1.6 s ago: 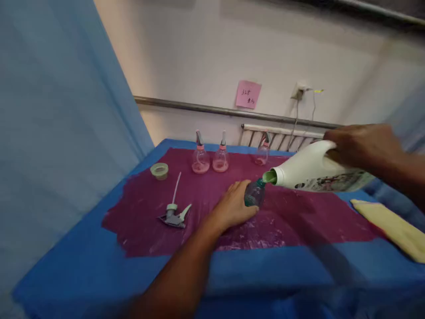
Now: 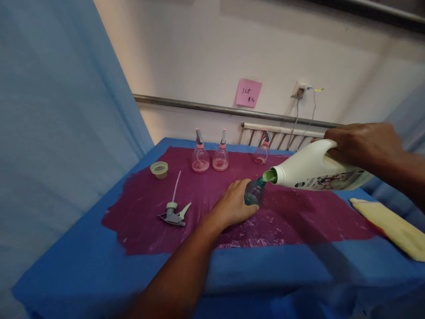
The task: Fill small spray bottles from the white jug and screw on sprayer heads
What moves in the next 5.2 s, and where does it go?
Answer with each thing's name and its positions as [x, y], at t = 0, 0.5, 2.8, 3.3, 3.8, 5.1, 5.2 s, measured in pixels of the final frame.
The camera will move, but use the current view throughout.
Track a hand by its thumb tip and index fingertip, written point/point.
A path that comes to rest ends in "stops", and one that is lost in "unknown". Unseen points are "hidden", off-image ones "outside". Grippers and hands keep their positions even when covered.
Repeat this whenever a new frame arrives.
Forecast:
grey and green sprayer head: [173, 215] [173, 215] [173, 215] [174, 228] [222, 147] [265, 173] [264, 173]
right hand: [328, 147]/[332, 145] [328, 146]/[333, 145] [218, 231]/[206, 233] [175, 218]/[171, 222] [225, 153]/[216, 137] [258, 180]/[255, 175] [257, 182]/[254, 175]

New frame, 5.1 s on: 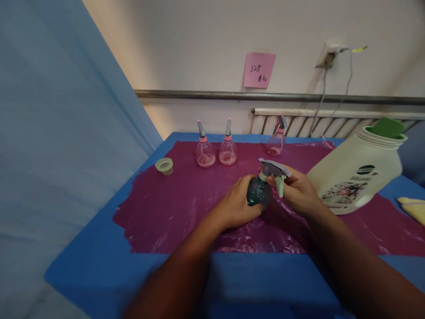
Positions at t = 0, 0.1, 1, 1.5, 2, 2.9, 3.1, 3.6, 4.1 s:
grey and green sprayer head: [273, 171] [273, 171] [263, 176] [260, 171] stops
left hand: [261, 207]/[260, 185] [263, 207]/[261, 184] [262, 197]/[258, 170] [260, 195]/[262, 178] [262, 196]/[256, 176] [262, 195]/[265, 179] [264, 194]/[264, 174] [262, 195]/[265, 180] [264, 194]/[264, 175]
right hand: [265, 179]/[262, 172] [263, 182]/[261, 172] [259, 181]/[264, 172] [259, 180]/[266, 160] [262, 179]/[262, 169] [258, 181]/[265, 161] [258, 182]/[266, 160] stops

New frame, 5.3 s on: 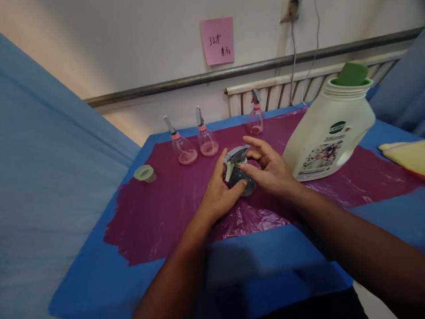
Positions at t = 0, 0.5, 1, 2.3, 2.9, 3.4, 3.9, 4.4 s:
teal spray bottle: [242, 179] [246, 175] [246, 180] [228, 142] stops
grey and green sprayer head: [236, 158] [245, 148] [247, 151] [229, 115] [223, 116] stops
clear pink spray bottle: [255, 123] [255, 123] [255, 123] [255, 123] [255, 123] [254, 124] [252, 126] [239, 176]
grey and pink sprayer head: [256, 98] [256, 98] [256, 98] [256, 98] [256, 98] [257, 92] [259, 85] [234, 140]
left hand: [245, 181]/[235, 156] [242, 180]/[229, 149] [258, 190]/[236, 152] [191, 159]/[198, 156] [194, 157]/[199, 155] [199, 157]/[205, 155] [206, 158]/[211, 157] [244, 173]/[227, 151]
right hand: [240, 167]/[241, 139] [248, 158]/[252, 130] [241, 166]/[251, 133] [220, 126]/[227, 109] [234, 134]/[233, 124] unknown

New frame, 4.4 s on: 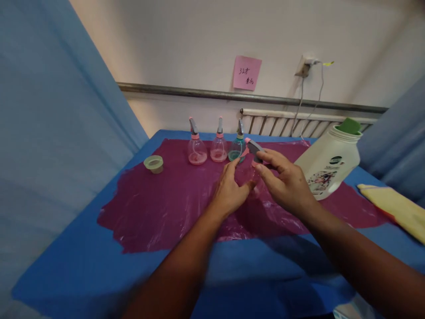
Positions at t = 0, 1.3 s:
clear pink spray bottle: [250, 182] [247, 191]
grey and pink sprayer head: [253, 150] [251, 170]
left hand: [254, 180]/[242, 158] [260, 193]/[258, 177]

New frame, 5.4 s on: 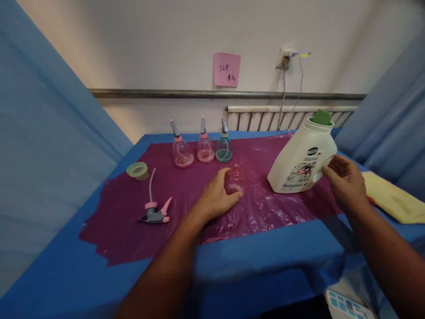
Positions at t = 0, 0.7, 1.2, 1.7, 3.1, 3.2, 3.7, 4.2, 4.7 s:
white jug with green spout: [303, 158] [308, 157] [312, 161] [304, 163] [309, 157] [309, 157] [310, 156] stops
left hand: [240, 193]/[230, 170] [242, 199]/[237, 171] [241, 196]/[236, 169] [248, 198]/[242, 168] [242, 196]/[237, 167] stops
right hand: [319, 166]/[329, 159] [317, 159]/[315, 154] [332, 151]/[331, 150] [324, 148]/[319, 144] [317, 133]/[319, 129] [317, 133]/[317, 128] [319, 132]/[317, 126] [319, 129]/[318, 126] [320, 128]/[316, 124]

